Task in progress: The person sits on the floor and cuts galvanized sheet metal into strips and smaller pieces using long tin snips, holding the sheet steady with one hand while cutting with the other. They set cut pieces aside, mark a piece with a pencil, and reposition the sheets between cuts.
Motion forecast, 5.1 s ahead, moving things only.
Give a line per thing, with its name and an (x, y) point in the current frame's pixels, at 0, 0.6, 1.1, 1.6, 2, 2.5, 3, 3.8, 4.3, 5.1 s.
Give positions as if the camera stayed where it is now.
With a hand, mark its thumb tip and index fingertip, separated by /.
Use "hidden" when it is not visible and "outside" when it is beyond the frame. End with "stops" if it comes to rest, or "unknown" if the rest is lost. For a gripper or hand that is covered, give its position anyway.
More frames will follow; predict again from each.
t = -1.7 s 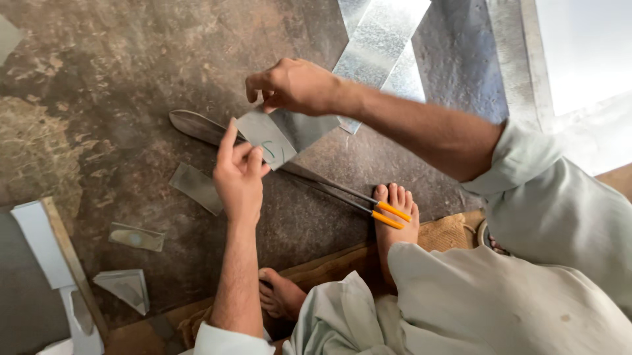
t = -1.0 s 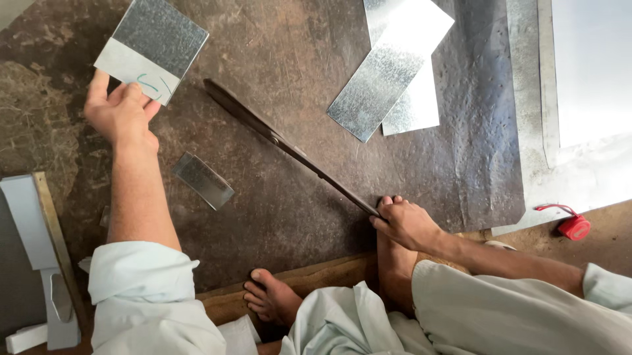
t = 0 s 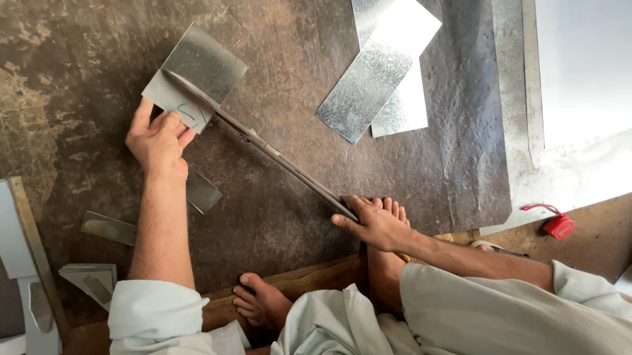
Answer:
long tin snips with orange handles: (269, 151) (276, 151) (284, 156) (303, 171) (303, 171) (303, 171) (292, 152) (275, 147) (277, 147) (291, 157)
small metal template with green mark: (178, 102) (201, 106) (220, 116) (181, 195) (234, 172) (281, 157) (170, 88) (190, 102) (206, 98) (208, 148)
short galvanized sheet piece: (207, 64) (224, 69) (246, 86) (237, 97) (257, 98) (283, 127) (171, 59) (206, 70) (211, 74) (231, 95)
left hand: (175, 115)/(154, 90) (192, 116)/(178, 94) (201, 125)/(187, 109) (168, 200)/(157, 198) (209, 176)/(183, 150) (252, 159)/(233, 133) (153, 103)/(127, 73) (186, 108)/(166, 83) (189, 111)/(175, 86) (183, 161)/(158, 145)
right hand: (337, 221)/(343, 199) (336, 214)/(351, 212) (337, 217)/(358, 214) (249, 113)/(203, 58) (252, 75)/(223, 68) (336, 183)/(348, 169) (363, 227)/(375, 224) (346, 224)/(342, 198) (338, 213)/(353, 208) (362, 228)/(368, 228)

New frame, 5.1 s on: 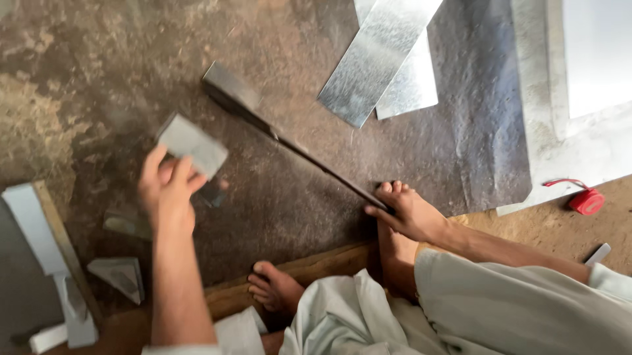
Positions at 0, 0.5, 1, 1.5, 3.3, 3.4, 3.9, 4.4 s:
long tin snips with orange handles: (291, 146) (354, 191) (292, 144) (288, 142) (318, 186) stops
small metal template with green mark: (194, 146) (220, 179) (220, 179) (220, 179) (184, 131) (228, 97) (385, 129) (323, 178)
short galvanized sheet piece: (231, 86) (239, 91) (210, 92) (217, 91) hidden hidden hidden hidden
long galvanized sheet strip: (381, 53) (381, 53) (381, 53) (381, 53) (381, 53) (381, 53) (418, 99) (351, 102)
left hand: (190, 156)/(165, 142) (246, 102)/(203, 67) (197, 109)/(194, 112) (203, 106)/(201, 110) (174, 181)/(144, 175) (207, 164)/(172, 151) (320, 133)/(302, 103) (274, 155)/(253, 133)
right hand: (371, 213)/(378, 213) (432, 245)/(454, 264) (387, 221)/(376, 211) (369, 214)/(377, 213) (350, 65)/(308, 11) (379, 88)/(330, 40) (369, 76)/(373, 71) (381, 168)/(387, 159)

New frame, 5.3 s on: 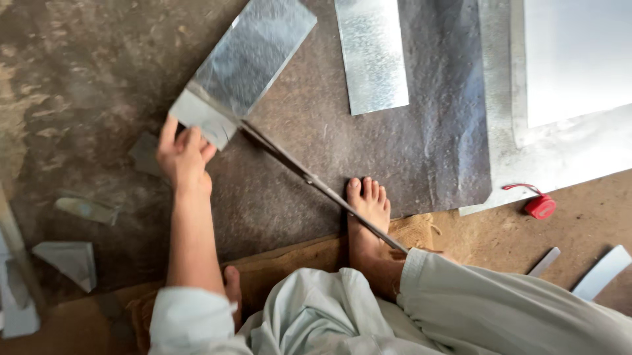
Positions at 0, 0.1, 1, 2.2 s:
long tin snips with orange handles: (316, 183) (315, 182) (315, 183) (275, 163)
small metal template with green mark: (203, 118) (221, 134) (235, 139) (170, 174)
long galvanized sheet strip: (253, 57) (270, 70) (282, 78) (300, 76)
left hand: (199, 126)/(177, 107) (214, 144)/(195, 127) (226, 145)/(211, 130) (159, 175)/(143, 175)
right hand: (356, 194)/(360, 183) (355, 194)/(359, 183) (351, 196)/(360, 188) (268, 98)/(245, 79)

